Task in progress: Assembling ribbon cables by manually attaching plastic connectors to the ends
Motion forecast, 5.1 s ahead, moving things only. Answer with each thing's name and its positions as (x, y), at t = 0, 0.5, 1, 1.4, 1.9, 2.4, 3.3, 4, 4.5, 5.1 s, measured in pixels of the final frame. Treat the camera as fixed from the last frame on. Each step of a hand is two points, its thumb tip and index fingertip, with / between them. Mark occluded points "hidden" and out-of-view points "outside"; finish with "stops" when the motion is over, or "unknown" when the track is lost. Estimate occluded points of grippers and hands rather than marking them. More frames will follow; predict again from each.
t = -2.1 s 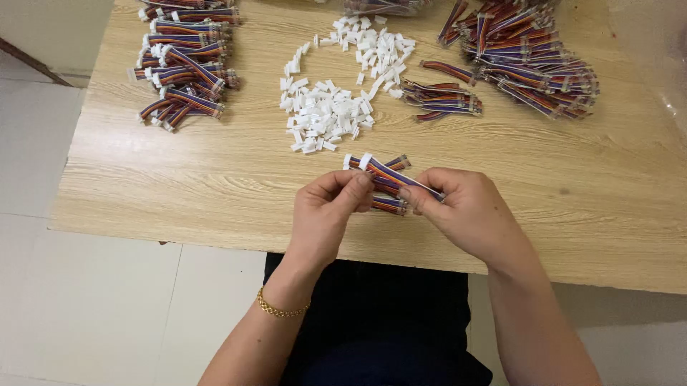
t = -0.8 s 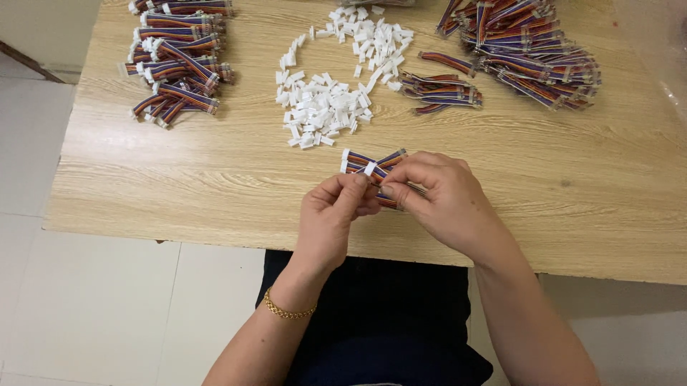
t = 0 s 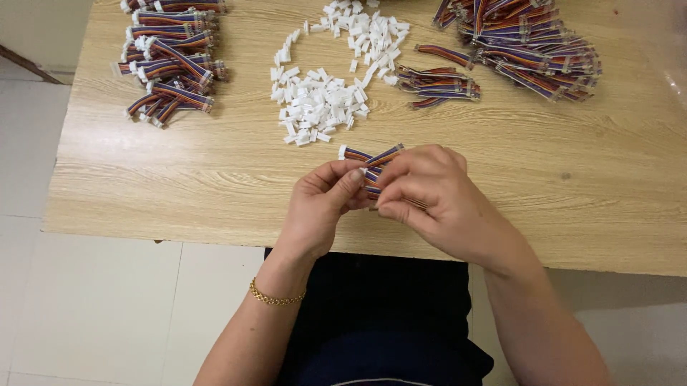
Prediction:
multicolored ribbon cable with white connector: (393, 184) (396, 188) (391, 188) (390, 187) (392, 186) (394, 187) (394, 185) (396, 186) (380, 165) (380, 165)
left hand: (360, 174)/(366, 168) (362, 181)/(367, 174) (358, 183)/(363, 176) (357, 183)/(363, 176) (357, 182)/(362, 179) (361, 183)/(366, 175) (365, 183)/(366, 175) (370, 184)/(371, 178) (337, 159)/(335, 147) (342, 163)/(346, 155)
right hand: (379, 207)/(382, 212) (393, 197)/(398, 200) (389, 191)/(397, 201) (389, 190)/(395, 197) (390, 190)/(400, 202) (393, 191)/(405, 202) (389, 189)/(396, 198) (387, 190)/(394, 198) (453, 127)/(448, 114) (459, 76)/(463, 72)

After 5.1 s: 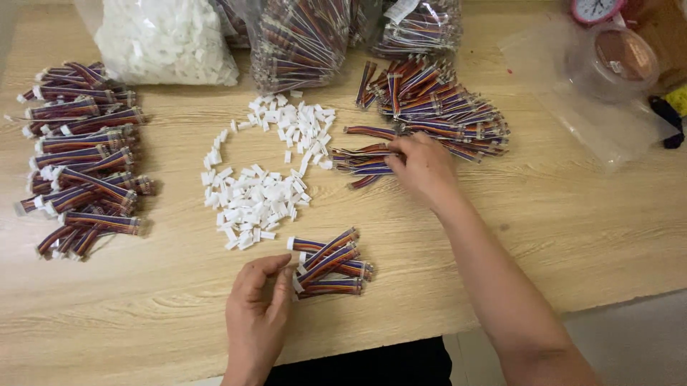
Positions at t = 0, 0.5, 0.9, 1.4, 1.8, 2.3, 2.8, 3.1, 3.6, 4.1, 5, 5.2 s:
multicolored ribbon cable: (384, 149) (379, 133) (362, 261) (343, 300) (349, 300) (356, 307) (363, 292) (367, 285) (352, 305) (350, 291) (368, 297) (367, 295)
left hand: (286, 271)/(289, 260) (281, 271)/(278, 253) (336, 277)/(326, 247) (345, 310)/(355, 312) (349, 308)/(359, 310) (356, 315)/(360, 326) (344, 307)/(353, 312) (338, 310)/(345, 314) (343, 316)/(346, 315) (341, 293)/(340, 278) (328, 288)/(334, 285) (332, 290)/(338, 286)
right hand: (387, 156)/(390, 148) (407, 130)/(403, 129) (379, 238)/(370, 219) (356, 299)/(347, 274) (366, 296)/(348, 274) (367, 300)/(347, 278) (384, 276)/(370, 250) (391, 271)/(378, 241) (347, 305)/(356, 298) (342, 298)/(342, 303) (349, 297)/(345, 302) (343, 295)/(336, 301)

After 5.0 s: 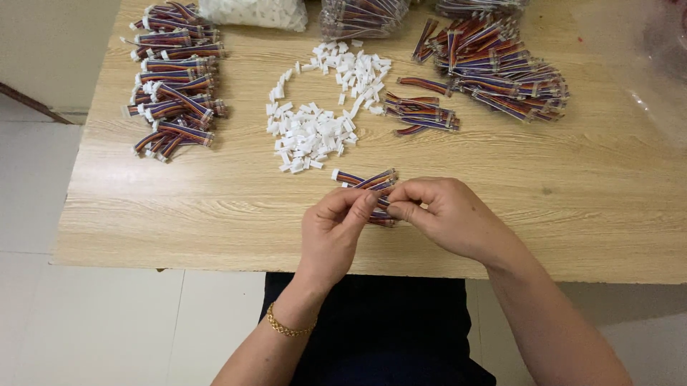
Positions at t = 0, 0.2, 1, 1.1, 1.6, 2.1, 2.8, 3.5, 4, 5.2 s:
multicolored ribbon cable: (406, 209) (405, 207) (393, 202) (393, 197) (394, 200) (398, 210) (393, 229) (396, 228) (390, 227) (395, 222)
small white plastic connector: hidden hidden hidden hidden hidden hidden (346, 205) (354, 212) (358, 216) (362, 215)
left hand: (371, 196)/(377, 196) (375, 198)/(380, 198) (312, 166)/(314, 160) (312, 164)/(315, 160) (319, 167)/(325, 169) (322, 173)/(322, 171) (350, 214)/(352, 192) (346, 207)/(360, 200) (349, 207)/(365, 203) (356, 211)/(366, 202)
right hand: (389, 206)/(385, 211) (384, 205)/(377, 210) (380, 203)/(380, 208) (382, 201)/(380, 207) (381, 200)/(380, 206) (385, 209)/(386, 217) (383, 227)/(383, 234) (385, 225)/(387, 234) (380, 226)/(384, 234) (384, 222)/(391, 229)

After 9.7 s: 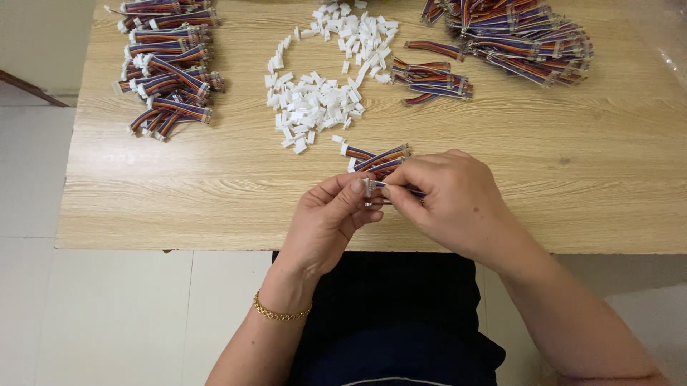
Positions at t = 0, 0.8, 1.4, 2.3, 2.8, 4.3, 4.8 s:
left hand: (360, 182)/(373, 180) (361, 184)/(372, 182) (366, 185)/(373, 179) (368, 182)/(375, 176) (371, 183)/(376, 175) stops

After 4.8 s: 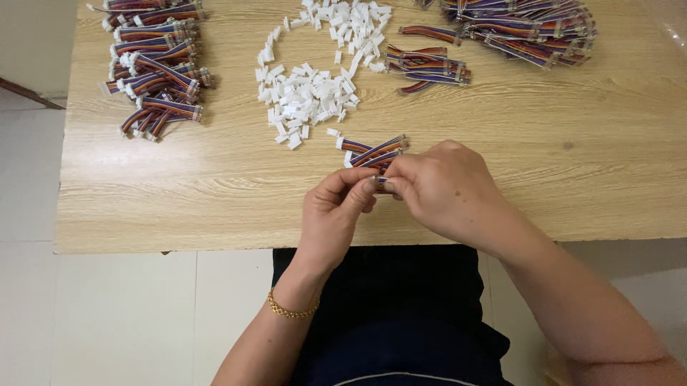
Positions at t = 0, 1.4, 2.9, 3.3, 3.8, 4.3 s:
multicolored ribbon cable: (404, 186) (403, 185) (399, 184) (400, 185) (377, 153) (372, 141)
small white plastic connector: (374, 182) (372, 181) (367, 179) (370, 182) (342, 148) (335, 127)
left hand: (372, 181)/(374, 172) (370, 178)/(373, 168) (366, 175)/(372, 168) (370, 177)/(373, 168) (337, 146)/(343, 140) (376, 153)/(380, 147)
right hand: (393, 182)/(402, 186) (388, 185)/(399, 187) (386, 181)/(397, 186) (384, 183)/(396, 191) (394, 159)/(387, 159) (399, 155)/(399, 157)

